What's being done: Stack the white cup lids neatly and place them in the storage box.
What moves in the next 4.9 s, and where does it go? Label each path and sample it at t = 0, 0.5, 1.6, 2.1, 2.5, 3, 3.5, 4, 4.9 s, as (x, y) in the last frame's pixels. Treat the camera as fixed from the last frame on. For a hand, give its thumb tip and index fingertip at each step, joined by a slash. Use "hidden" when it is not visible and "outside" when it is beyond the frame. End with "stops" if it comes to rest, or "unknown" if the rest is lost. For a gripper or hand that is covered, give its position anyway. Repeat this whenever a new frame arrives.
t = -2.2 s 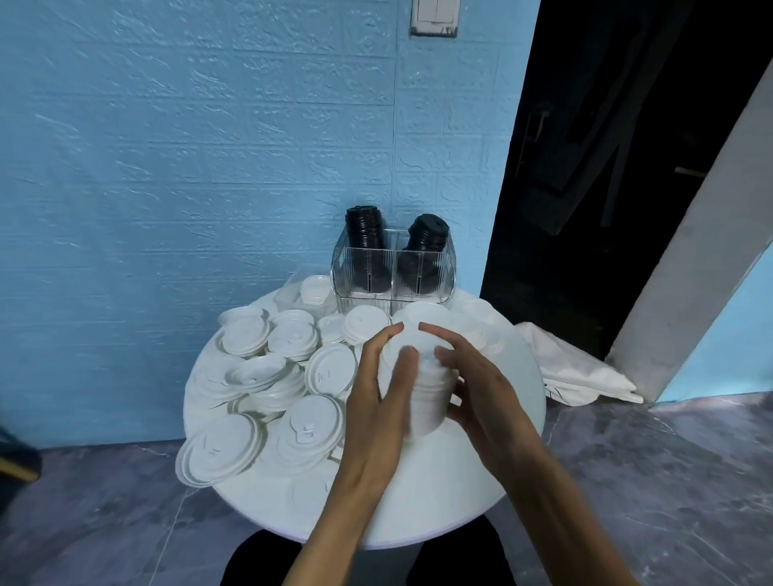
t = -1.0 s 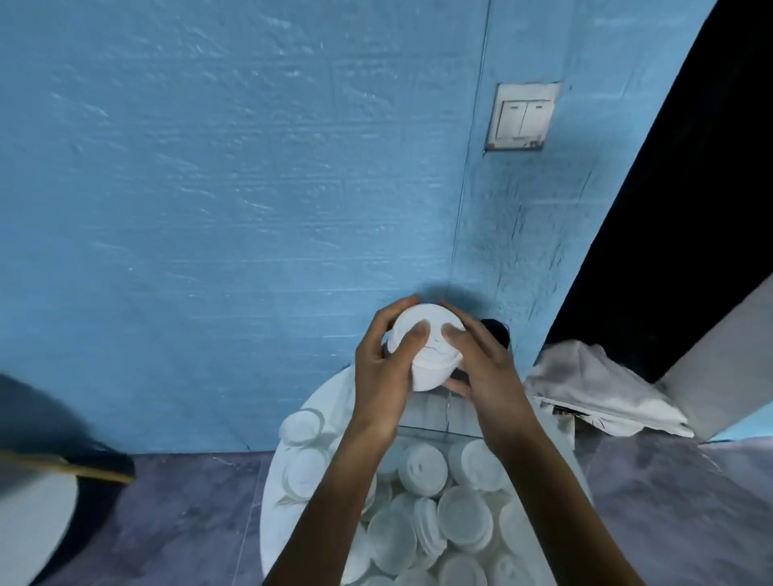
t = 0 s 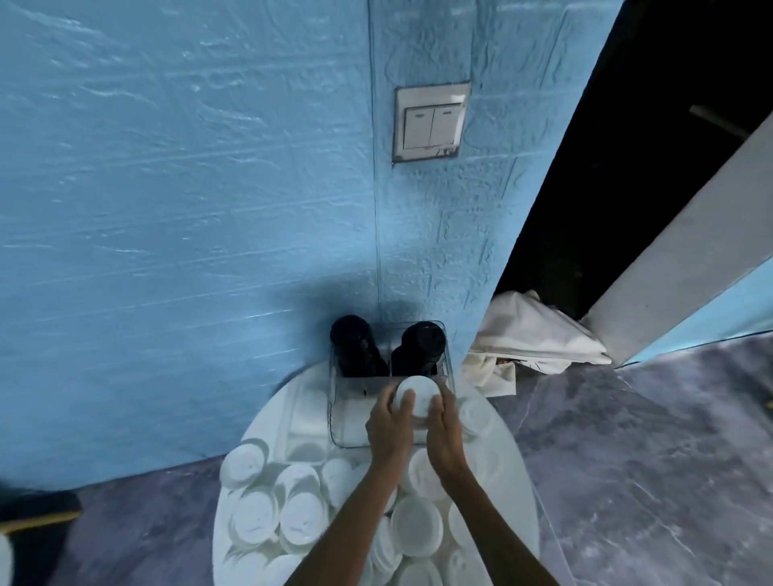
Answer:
tall stack of white cup lids: (417, 398) (428, 399) (419, 400) (419, 401) (420, 415) stops
left hand: (414, 385)/(406, 382) (417, 392)/(415, 388) (422, 401)/(403, 394) (421, 398)/(397, 398) (405, 369)/(406, 360) (372, 436)/(380, 409) outside outside outside
right hand: (436, 392)/(434, 379) (446, 395)/(442, 385) (428, 404)/(430, 391) (430, 392)/(437, 388) (448, 369)/(432, 363) (408, 441)/(389, 424) outside outside outside

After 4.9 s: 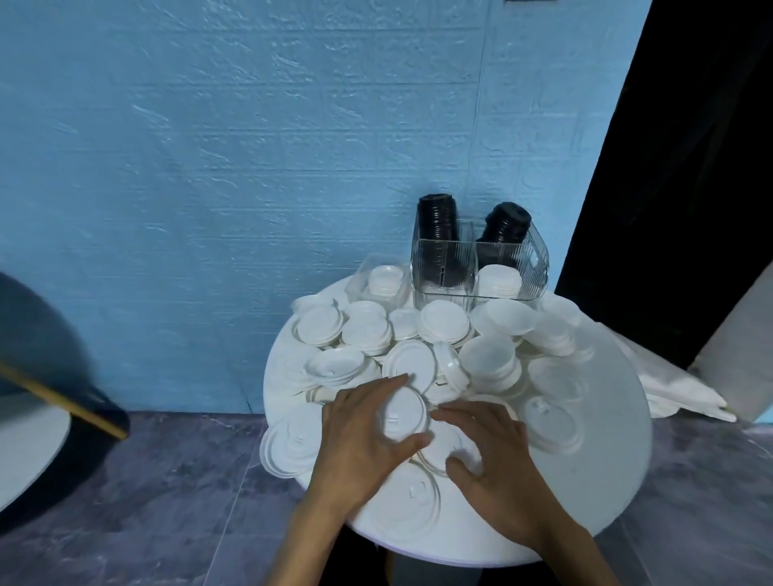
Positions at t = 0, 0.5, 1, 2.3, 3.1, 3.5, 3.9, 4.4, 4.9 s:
nested stack of white cup lids: (400, 413) (403, 398) (409, 396) (376, 390) (382, 392) (380, 396) (329, 385) (343, 387) (375, 393)
white cup lid: (447, 447) (452, 437) (435, 377) hidden hidden hidden hidden hidden hidden
white cup lid: (405, 500) (405, 500) (405, 500) (405, 500) (441, 365) (384, 386) hidden hidden hidden
white cup lid: hidden hidden hidden (434, 418) (434, 418) (434, 418) (434, 418) (415, 418) (377, 383)
left hand: (436, 438)/(419, 377) (435, 417)/(412, 363) (447, 427)/(400, 333) (420, 409)/(377, 348) (424, 414)/(378, 340) (425, 420)/(373, 331) (368, 392)/(339, 370) (383, 397)/(352, 373) (418, 413)/(367, 336)
right hand: (453, 463)/(436, 413) (441, 454)/(439, 433) (442, 358)/(440, 367) (405, 547)/(415, 445) (427, 372)/(446, 340) (377, 403)/(383, 363) (393, 384)/(390, 382) (397, 451)/(412, 401) (362, 407)/(371, 365)

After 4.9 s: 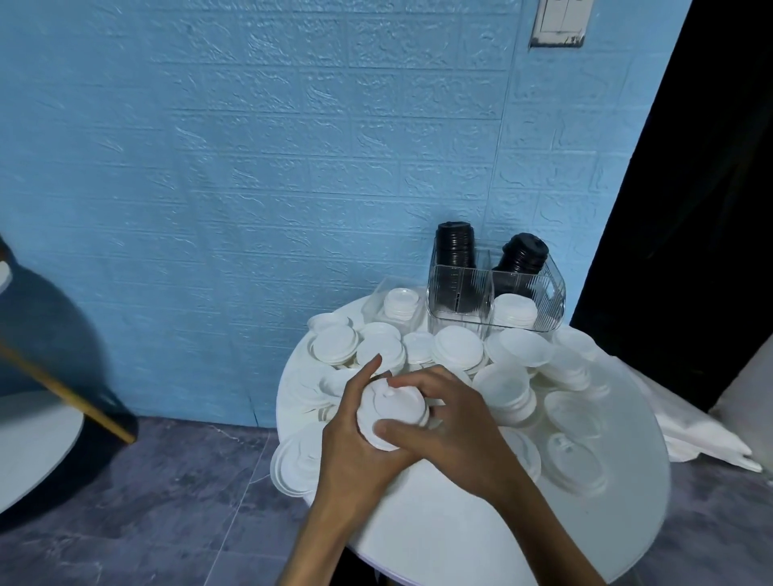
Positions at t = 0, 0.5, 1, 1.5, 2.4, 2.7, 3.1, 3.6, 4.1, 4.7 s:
nested stack of white cup lids: (390, 418) (376, 410) (379, 406) (389, 409) (388, 398) (386, 399) (387, 398) (403, 400) (436, 394) (453, 396)
few nested white cup lids: (427, 391) (427, 391) (423, 391) (396, 383) hidden hidden hidden hidden hidden hidden
white cup lid: hidden hidden hidden hidden (444, 390) (454, 390) (450, 363) (407, 387) hidden hidden
few nested white cup lids: (502, 387) (502, 387) (502, 387) (502, 387) (502, 387) (502, 387) (502, 387) (502, 387) (513, 389) (520, 390)
left hand: (431, 441)/(385, 359) (416, 427)/(381, 390) (418, 421)/(381, 381) (434, 421)/(373, 342) (429, 413)/(387, 374) (429, 416)/(386, 375) (430, 415)/(387, 372) (440, 428)/(393, 347) (476, 411)/(432, 368) (491, 413)/(452, 370)
right hand: (376, 431)/(387, 389) (429, 399)/(436, 364) (422, 400)/(433, 385) (420, 398)/(405, 375) (423, 410)/(438, 358) (434, 413)/(447, 353) (428, 385)/(447, 334) (380, 419)/(395, 358) (469, 361)/(474, 341) (482, 406)/(495, 382)

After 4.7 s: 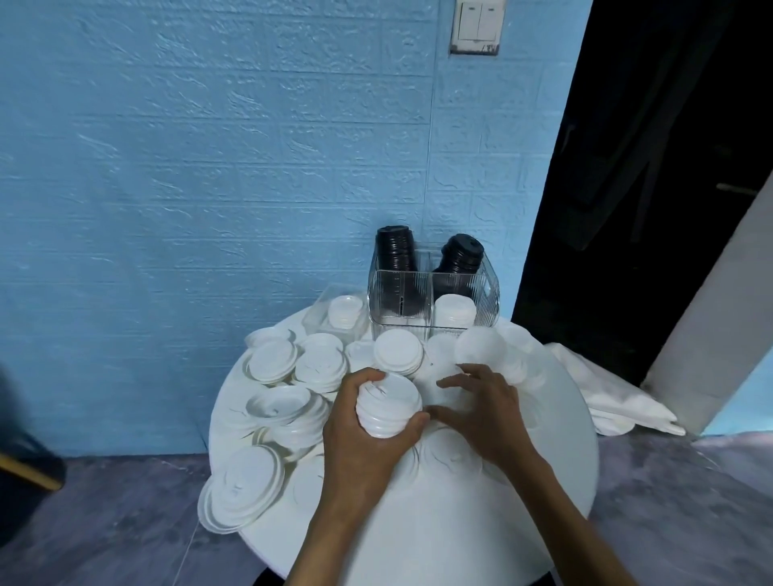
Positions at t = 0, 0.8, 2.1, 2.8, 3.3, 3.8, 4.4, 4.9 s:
nested stack of white cup lids: (388, 406) (395, 409) (388, 404) (395, 409) (416, 410) stops
few nested white cup lids: (453, 393) (396, 396) hidden hidden hidden hidden hidden hidden
white cup lid: hidden hidden (442, 393) (400, 391) hidden hidden hidden hidden
white cup lid: (499, 369) (499, 369) (499, 369) (499, 369) (499, 369) (499, 369) (536, 375) (444, 382)
left hand: (426, 419)/(385, 380) (432, 430)/(386, 354) (429, 422)/(386, 381) (442, 428)/(382, 357) (454, 432)/(411, 382) (462, 437)/(415, 381) (461, 435)/(415, 377) (466, 436)/(416, 350)
right hand: (423, 410)/(436, 384) (389, 433)/(398, 354) (425, 412)/(440, 388) (402, 415)/(404, 384) (477, 391)/(508, 343) (488, 393)/(508, 357) (523, 372)/(524, 339) (440, 383)/(423, 358)

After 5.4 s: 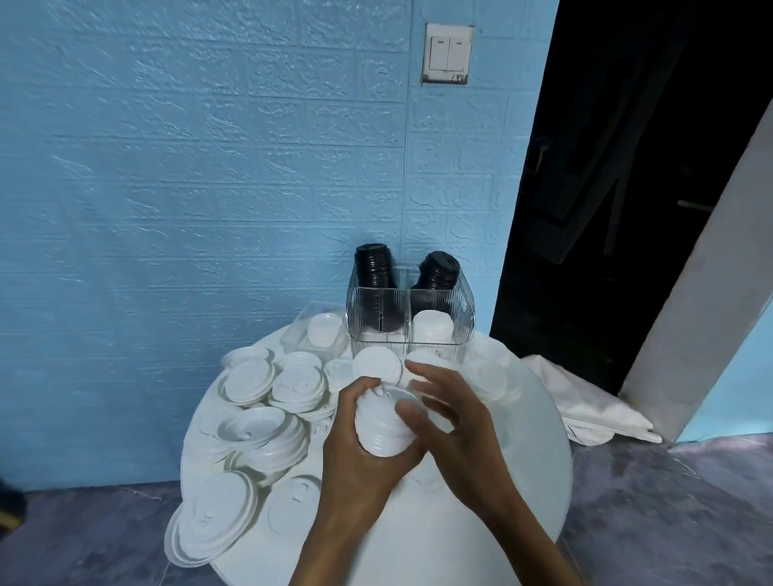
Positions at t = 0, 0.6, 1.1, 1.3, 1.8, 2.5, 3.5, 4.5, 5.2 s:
nested stack of white cup lids: (388, 422) (397, 423) (415, 424) (421, 424) (424, 429) (435, 426) (428, 430) (425, 426) (398, 419)
white cup lid: (496, 480) (496, 480) (496, 480) (506, 477) (491, 417) (455, 413) hidden hidden hidden
white cup lid: hidden hidden (493, 419) (493, 419) hidden hidden (479, 385) (428, 410) hidden
left hand: (430, 442)/(380, 382) (439, 439)/(392, 388) (456, 445)/(408, 392) (461, 448)/(420, 395) (466, 458)/(420, 393) (473, 445)/(431, 391) (464, 463)/(423, 395) (461, 437)/(423, 389) (423, 434)/(388, 384)
right hand: (400, 404)/(409, 370) (426, 408)/(425, 387) (480, 515)/(481, 444) (485, 505)/(486, 445) (485, 435)/(481, 390) (458, 406)/(461, 371) (478, 378)/(470, 366) (432, 394)/(427, 392) (433, 435)/(443, 414)

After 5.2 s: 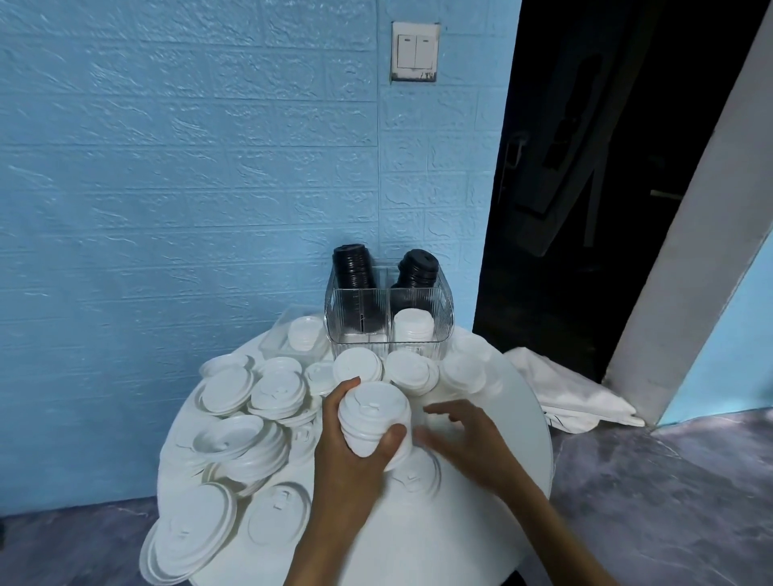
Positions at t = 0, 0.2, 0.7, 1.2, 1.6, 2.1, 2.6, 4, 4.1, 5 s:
nested stack of white cup lids: (374, 420) (372, 421) (368, 424) (380, 429) (354, 422) (343, 425) (351, 418) (366, 428) (358, 429) (332, 419)
white cup lid: (414, 472) (414, 472) (450, 403) (384, 411) hidden hidden hidden hidden hidden hidden
white cup lid: hidden hidden hidden hidden (406, 427) (404, 430) (394, 360) (363, 412) hidden hidden
short stack of white cup lids: (358, 366) (358, 366) (358, 366) (358, 366) (358, 366) (358, 366) (358, 366) (358, 366) (358, 366) (361, 339)
left hand: (400, 434)/(365, 386) (396, 435)/(361, 385) (395, 438)/(357, 385) (420, 447)/(363, 376) (383, 432)/(347, 393) (371, 433)/(336, 396) (384, 432)/(344, 386) (393, 435)/(357, 392) (383, 438)/(349, 394) (359, 421)/(323, 383)
right hand: (413, 434)/(423, 412) (403, 502)/(418, 427) (443, 417)/(451, 383) (381, 439)/(390, 387) (406, 393)/(409, 380) (388, 457)/(403, 437) (419, 347)/(412, 360) (386, 372)/(395, 366) (367, 378)/(380, 358) (346, 362)/(362, 322)

